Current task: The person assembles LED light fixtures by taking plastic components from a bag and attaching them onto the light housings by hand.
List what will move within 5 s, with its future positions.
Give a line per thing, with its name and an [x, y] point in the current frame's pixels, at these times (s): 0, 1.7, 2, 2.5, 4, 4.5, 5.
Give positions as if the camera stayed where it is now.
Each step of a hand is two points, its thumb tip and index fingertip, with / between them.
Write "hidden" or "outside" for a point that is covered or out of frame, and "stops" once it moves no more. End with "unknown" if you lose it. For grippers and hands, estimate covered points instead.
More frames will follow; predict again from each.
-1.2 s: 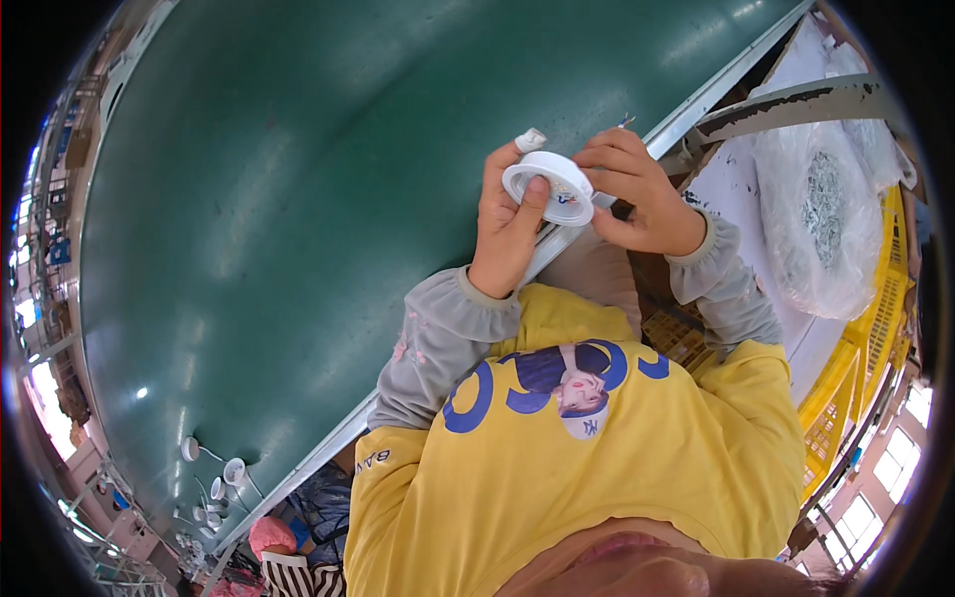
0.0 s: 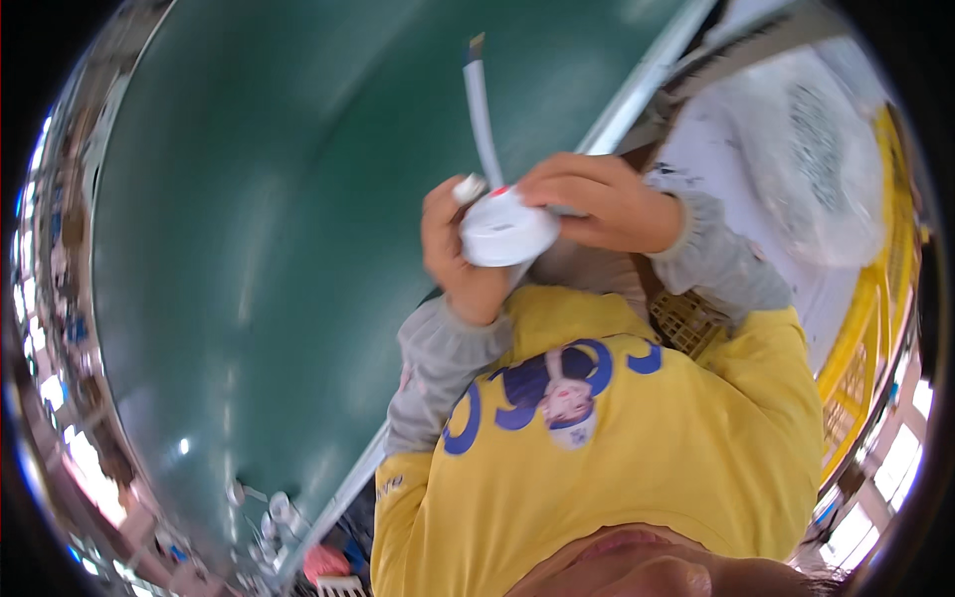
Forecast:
white round LED housing with cable: [507, 228] [488, 223] [468, 218] [469, 220] [495, 214] stops
left hand: [511, 213]/[463, 186] [471, 204]/[484, 196] [460, 202]/[465, 185] [463, 209]/[459, 190] [490, 204]/[487, 191] [497, 203]/[489, 185] [492, 201]/[482, 185]
right hand: [549, 221]/[529, 200] [637, 145]/[630, 137] [490, 177]/[496, 151] [509, 171]/[495, 152] [518, 168]/[494, 168] [520, 171]/[499, 172] [515, 186]/[485, 156]

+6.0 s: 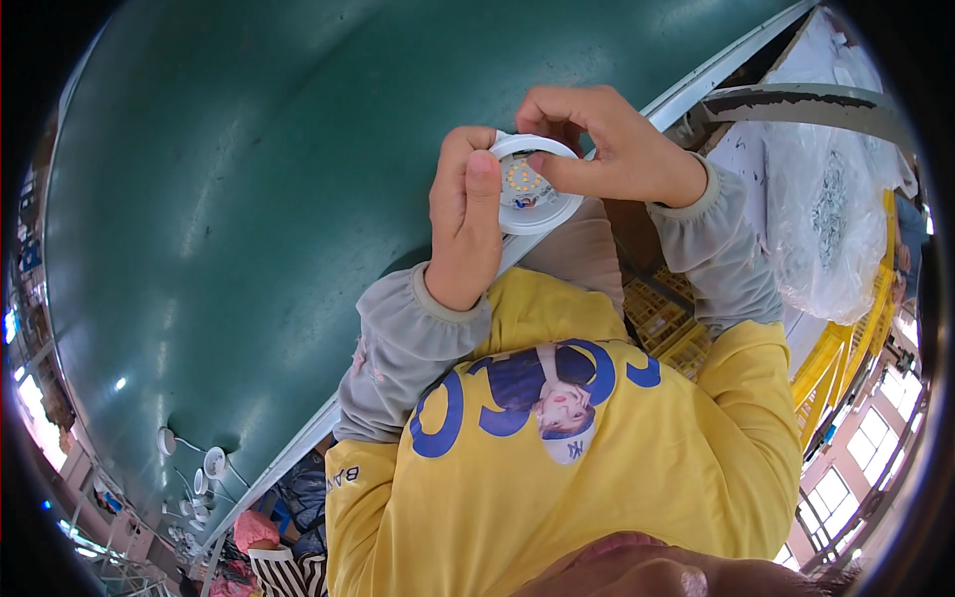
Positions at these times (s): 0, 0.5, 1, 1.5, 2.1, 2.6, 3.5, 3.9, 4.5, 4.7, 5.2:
white round LED housing with cable: [533, 184] [531, 193] [530, 193] [524, 189] [509, 197] [523, 172] [546, 167] [522, 159] [472, 132] [469, 130] [477, 122]
left hand: [480, 149]/[511, 149] [476, 157]/[510, 157] [478, 159]/[504, 158] [472, 155]/[501, 152] [410, 197]/[472, 105] [443, 160]/[496, 117] [534, 238]/[568, 204] [528, 190]/[529, 156] [496, 151]/[481, 126] [495, 155]/[481, 130] [504, 148]/[478, 111]
right hand: [545, 166]/[530, 143] [538, 184]/[545, 172] [536, 192]/[544, 181] [539, 189]/[539, 173] [548, 182]/[520, 153] [542, 167]/[524, 116] [568, 99]/[539, 112] [546, 124]/[528, 103] [487, 122]/[460, 101] [487, 124]/[460, 104] [492, 116]/[477, 92]

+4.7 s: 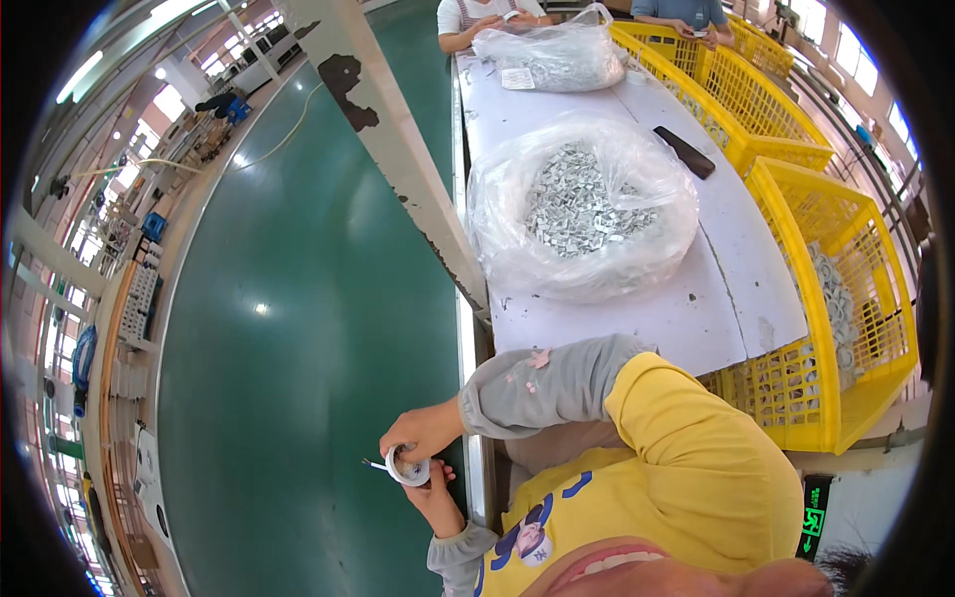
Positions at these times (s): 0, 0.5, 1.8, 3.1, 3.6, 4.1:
white round LED housing with cable: [409, 464] [406, 460] [400, 473] [538, 441] [481, 480] [494, 468]
left hand: [432, 461]/[419, 455] [428, 458]/[406, 451] [389, 495]/[389, 464] [474, 470]/[475, 415] [430, 475]/[477, 440] [445, 455]/[500, 443]
right hand: [407, 459]/[393, 459] [405, 454]/[391, 450] [404, 477]/[389, 468] [572, 454]/[561, 441] [506, 485]/[478, 477] [514, 471]/[493, 466]

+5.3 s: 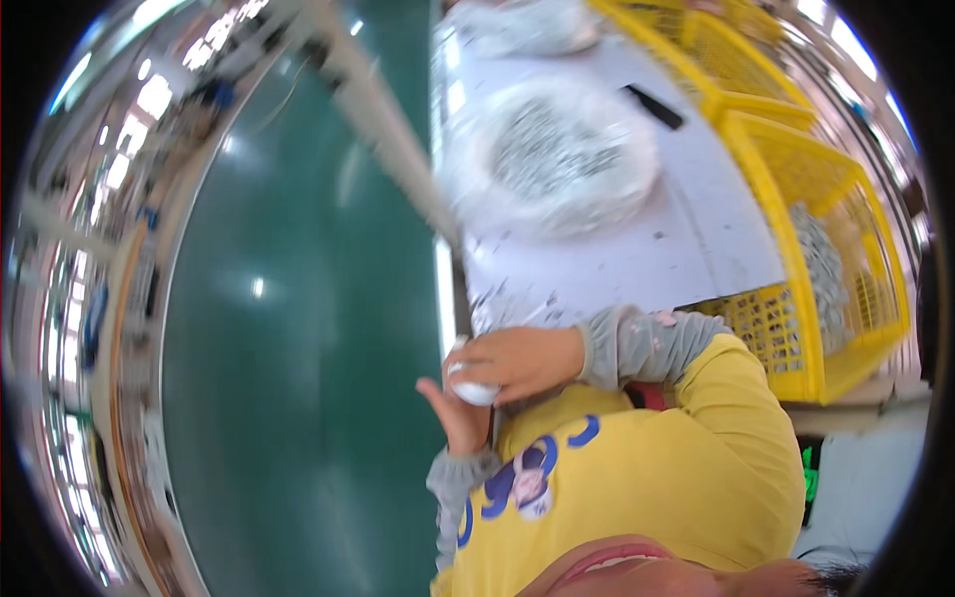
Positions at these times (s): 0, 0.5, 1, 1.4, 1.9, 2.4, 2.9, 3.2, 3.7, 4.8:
white round LED housing with cable: [475, 381] [816, 260] hidden hidden hidden hidden hidden hidden hidden hidden
white round LED housing with cable: outside outside outside outside outside outside [398, 554] [391, 489] [388, 366] [406, 342]
left hand: [423, 377]/[468, 348] [475, 359]/[478, 356] [480, 363]/[481, 358] [483, 365]/[484, 360] [454, 371]/[449, 365] outside [329, 535]/[326, 529] [307, 441]/[305, 438] [353, 379]/[347, 377] [398, 353]/[379, 350]
right hand: [500, 393]/[465, 371] [806, 262]/[824, 248] [797, 226]/[799, 218] [529, 307]/[516, 303] [415, 424]/[413, 418] [437, 465]/[435, 461] [424, 427]/[431, 421] [540, 307]/[538, 307] [611, 251]/[610, 252] [619, 253]/[623, 251]

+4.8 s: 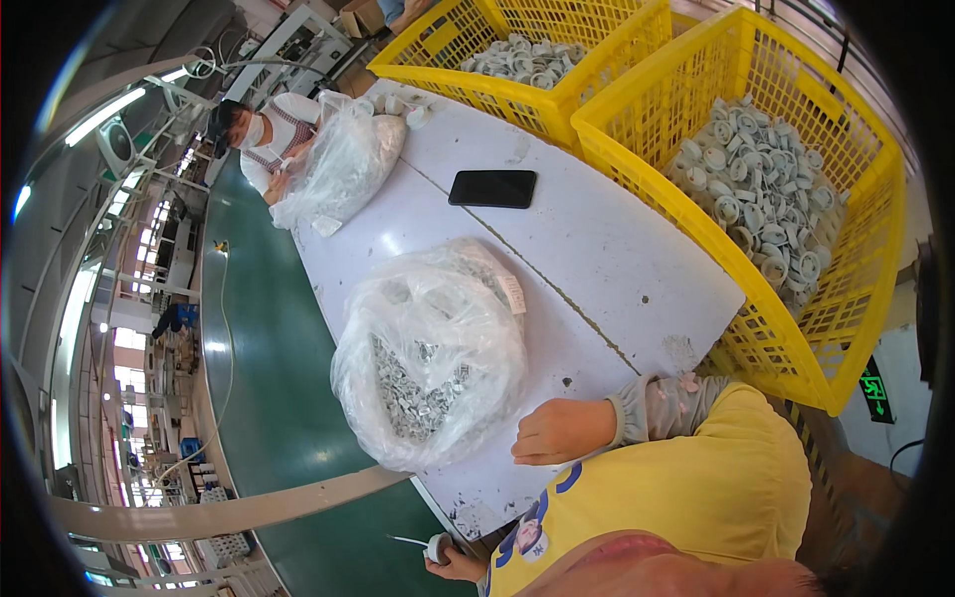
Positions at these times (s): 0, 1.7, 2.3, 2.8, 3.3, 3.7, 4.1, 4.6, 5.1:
white round LED housing with cable: [439, 549] [442, 539] [447, 565] [449, 580] [441, 579] [444, 583] [448, 582] [452, 580] [456, 577]
left hand: [443, 549]/[430, 551] [441, 543]/[438, 543] [438, 572]/[432, 563] [435, 594]/[434, 580] [446, 588]/[434, 585] [445, 593]/[434, 587] [447, 590]/[437, 585] [448, 590]/[441, 586] [449, 586]/[444, 582]
right hand: [525, 462]/[531, 452] [429, 392]/[420, 384] [435, 529]/[431, 522] [422, 571]/[415, 570] [432, 561]/[422, 559] [433, 564]/[421, 568] [431, 565]/[424, 565] [429, 570]/[421, 570] [457, 570]/[435, 589]

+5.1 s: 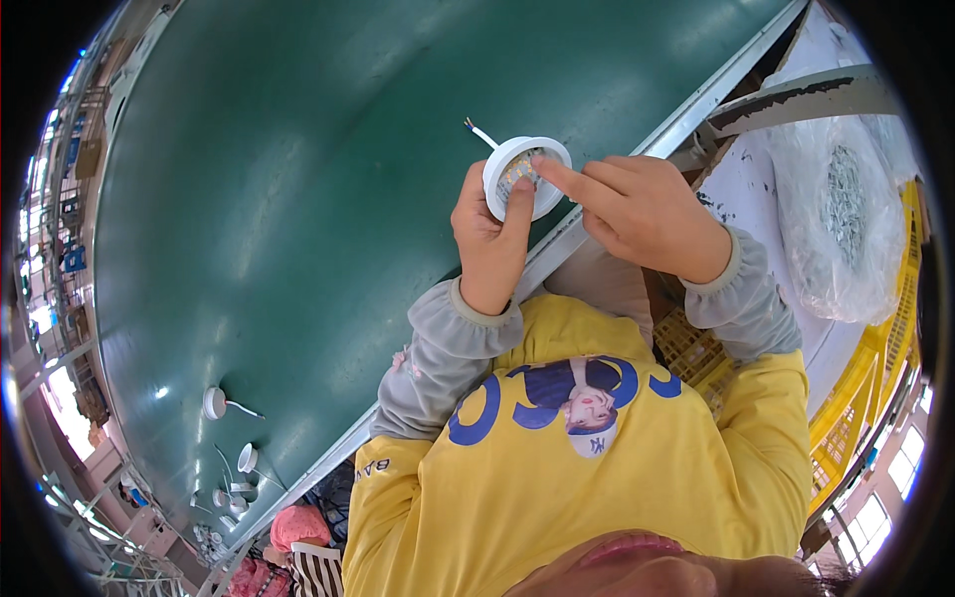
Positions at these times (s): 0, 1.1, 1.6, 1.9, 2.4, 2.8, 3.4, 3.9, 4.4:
white round LED housing with cable: [527, 179] [514, 179] [516, 185] [499, 178] [508, 189] [553, 212] [572, 222] [565, 213] [561, 216]
small white plastic clip: hidden hidden hidden [578, 192] [577, 181] [571, 154] hidden hidden hidden
left hand: [523, 179]/[517, 162] [505, 174]/[502, 153] [508, 179]/[502, 159] [496, 172]/[494, 154] [494, 180]/[492, 168] [547, 193]/[546, 170] [566, 203]/[568, 177] [561, 198]/[559, 179] [551, 195]/[549, 186]
right hand: [596, 201]/[548, 163] [586, 203]/[542, 157] [579, 204]/[544, 168] [599, 191]/[562, 154] [598, 186]/[589, 164] [595, 156]/[587, 137] [593, 177]/[580, 167] [595, 192]/[572, 163] [575, 193]/[560, 170]

